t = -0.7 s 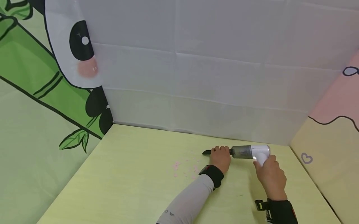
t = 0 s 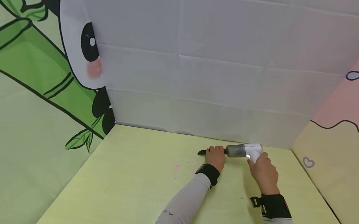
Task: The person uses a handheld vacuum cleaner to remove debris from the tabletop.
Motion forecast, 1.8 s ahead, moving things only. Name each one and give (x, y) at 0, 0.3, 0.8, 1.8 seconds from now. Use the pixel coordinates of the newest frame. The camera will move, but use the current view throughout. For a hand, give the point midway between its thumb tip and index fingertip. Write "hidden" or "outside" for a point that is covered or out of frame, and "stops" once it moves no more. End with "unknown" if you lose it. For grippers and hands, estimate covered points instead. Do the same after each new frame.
white handheld vacuum cleaner with black nozzle: (238, 151) (234, 151) (244, 156) hidden
left hand: (216, 152) (213, 153) (221, 159) unknown
right hand: (250, 162) (246, 160) (258, 167) unknown

